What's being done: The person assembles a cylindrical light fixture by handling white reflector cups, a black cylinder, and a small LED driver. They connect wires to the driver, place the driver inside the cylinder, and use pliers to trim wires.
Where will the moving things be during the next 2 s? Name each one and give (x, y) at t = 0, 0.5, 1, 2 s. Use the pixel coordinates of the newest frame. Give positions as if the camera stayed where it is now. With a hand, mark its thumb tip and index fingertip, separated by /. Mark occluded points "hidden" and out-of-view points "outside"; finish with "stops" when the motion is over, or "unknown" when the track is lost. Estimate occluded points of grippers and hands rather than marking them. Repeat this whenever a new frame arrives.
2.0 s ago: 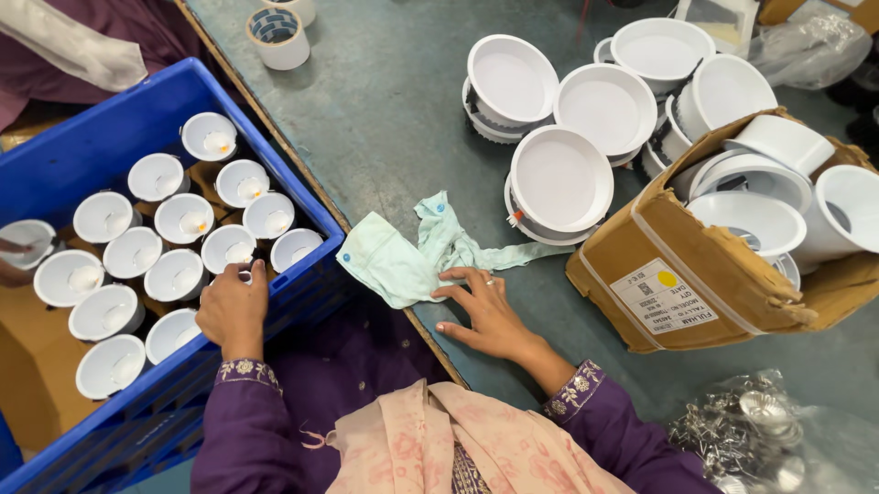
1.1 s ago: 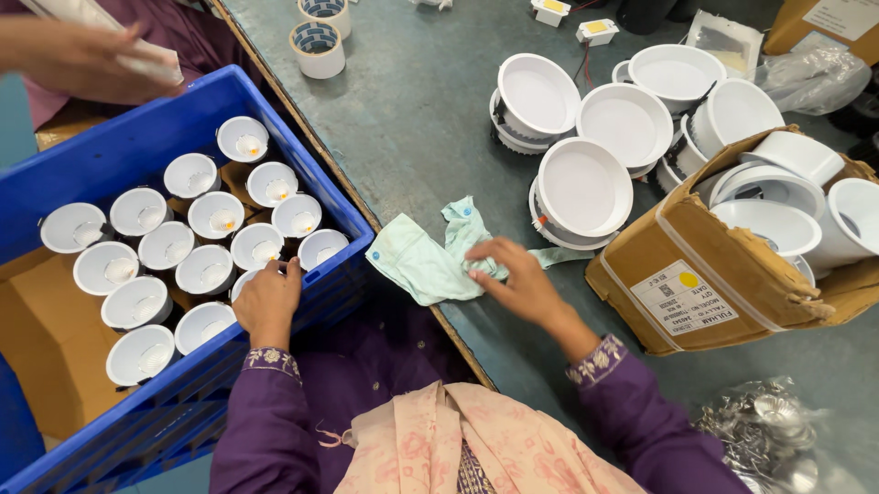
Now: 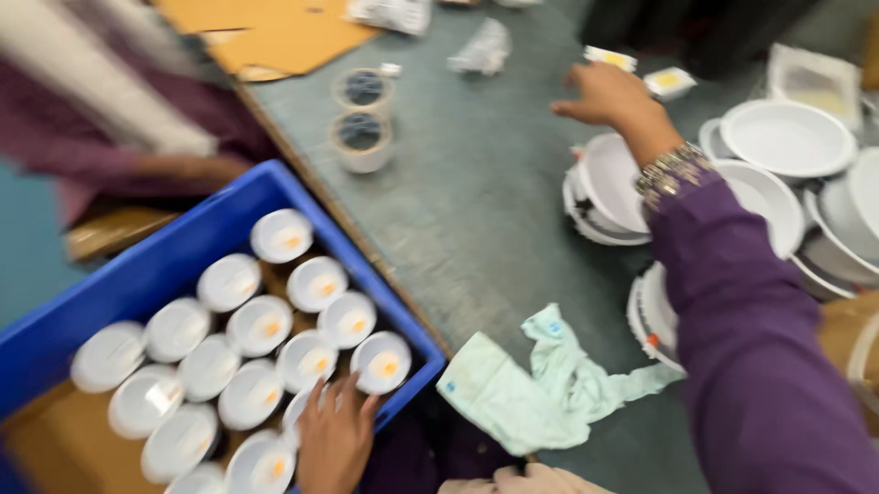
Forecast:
left hand: (373, 405)/(355, 380) (385, 353)/(367, 352) (363, 372)/(353, 358) unknown
right hand: (554, 113)/(570, 83) (495, 278)/(488, 240) outside/(671, 443) outside

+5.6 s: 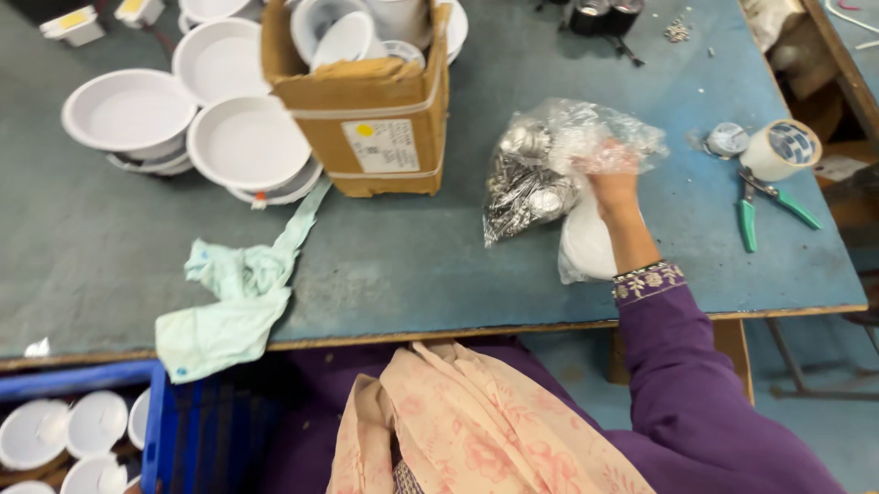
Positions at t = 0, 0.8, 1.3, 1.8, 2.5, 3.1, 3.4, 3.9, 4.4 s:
light green cloth: (231, 302) (231, 302) (231, 302) (231, 302) (231, 302) (231, 302) (231, 302) (231, 302) (225, 332)
clear plastic bags of metal and white parts: (563, 185) (492, 169) (5, 225) (41, 130) (37, 117) stops
right hand: (575, 157)/(588, 140) (534, 53)/(526, 48) outside (68, 137)/(52, 120) (228, 361)/(178, 358) (268, 364)/(235, 362) (277, 339)/(253, 340) (267, 327)/(246, 323) (242, 330)/(225, 311)

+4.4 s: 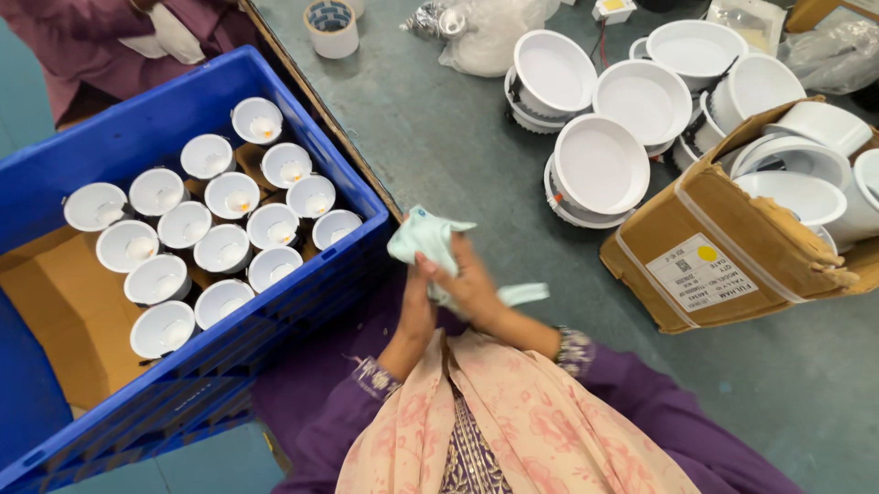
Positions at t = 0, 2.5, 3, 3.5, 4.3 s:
light green cloth: (433, 250) hidden hidden hidden (526, 259)
pair of black round discs: hidden outside (436, 100) (443, 112) (443, 112)
left hand: (416, 258)/(423, 232) (468, 265)/(463, 248) unknown
right hand: (434, 255)/(435, 230) outside (455, 103)/(437, 95) unknown

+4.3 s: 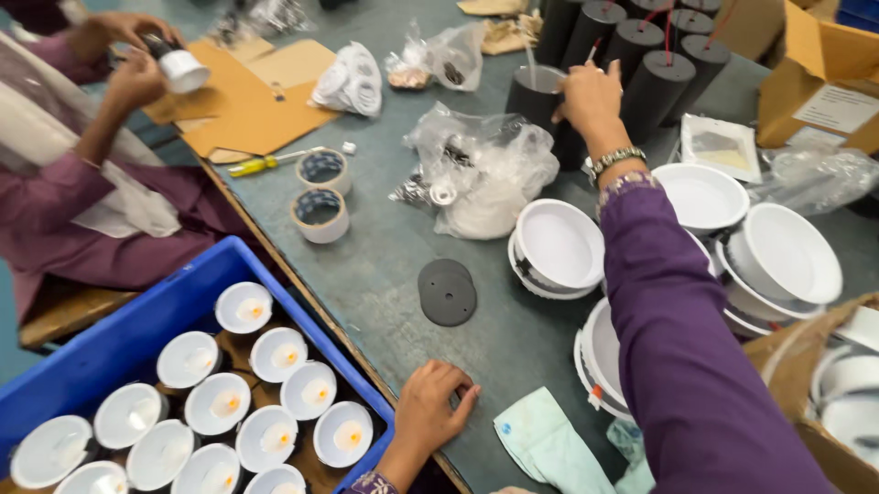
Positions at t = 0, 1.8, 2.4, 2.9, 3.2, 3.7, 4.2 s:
black cylinder housing: (533, 99) (450, 259) (467, 349) (461, 379) (464, 410) (476, 420) (481, 372)
black cylinder housing: (574, 130) (514, 250) (526, 325) stops
white LED driver with yellow label: (607, 163) (607, 163) (607, 163) (606, 176) (605, 184) (591, 140) (575, 84)
left hand: (477, 391)/(467, 390) (395, 361)/(373, 333) (468, 389)/(420, 354) (482, 423)/(417, 379) (471, 436)/(417, 400) (463, 441)/(419, 410) (494, 419)/(431, 372)
right hand: (557, 116)/(562, 85) (526, 206)/(510, 206) (648, 180)/(623, 193) (593, 180)/(606, 143) (603, 188)/(605, 153) (525, 158)/(523, 132) (563, 105)/(581, 70)

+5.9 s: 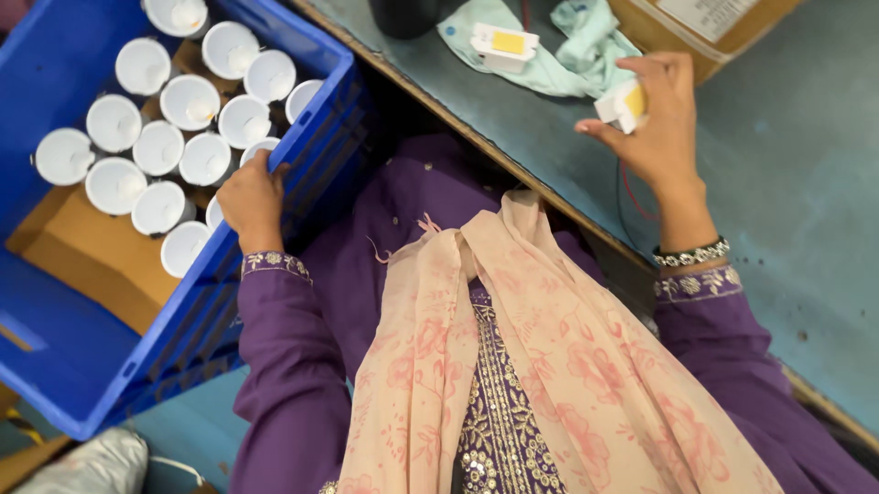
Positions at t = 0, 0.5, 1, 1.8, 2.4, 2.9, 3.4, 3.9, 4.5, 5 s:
black cylinder housing: (405, 14) (405, 14) (405, 14) (405, 14) outside (521, 96) (529, 93) (529, 93) (540, 81) (542, 79)
white LED driver with yellow label: (625, 104) (654, 158) (621, 179) (621, 179) (622, 186) (683, 207) (716, 183) (702, 167) (670, 181) (655, 177)
left hand: (287, 165)/(267, 163) (287, 154)/(266, 154) (276, 167)/(256, 173) (344, 130)/(275, 88) (457, 65)/outside (526, 162)/(607, 86) (608, 205)/(631, 175) (596, 183)/(592, 185) (630, 169)/(630, 160) (632, 171)/(629, 162)
right hand: (584, 129)/(623, 77) (627, 183)/(687, 112) (602, 261)/(660, 201) (615, 271)/(672, 205) (594, 223)/(624, 171) (658, 244)/(680, 194) (756, 180)/(715, 184) (684, 205)/(715, 163) (636, 214)/(663, 174) (642, 204)/(644, 160)

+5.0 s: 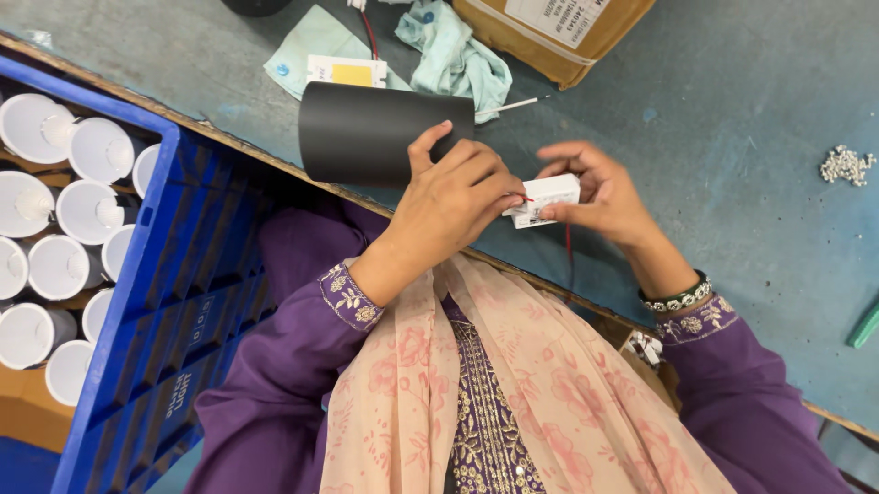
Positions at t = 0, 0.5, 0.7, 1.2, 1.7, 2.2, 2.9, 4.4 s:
white LED driver with yellow label: (544, 200) (546, 158) (532, 157) (569, 144) (565, 146) (566, 151) (564, 153) (551, 137)
left hand: (518, 199)/(514, 191) (521, 184)/(520, 173) (523, 177)/(524, 168) (510, 182)/(512, 172) (512, 190)/(515, 180) (512, 194)/(511, 188) (514, 190)/(508, 186) (511, 175)/(504, 170)
right hand: (545, 214)/(539, 165) (553, 158)/(547, 122) (552, 156)/(534, 125) (551, 180)/(580, 105) (550, 185)/(582, 105) (544, 193)/(579, 123) (540, 192)/(580, 130) (531, 178)/(565, 107)

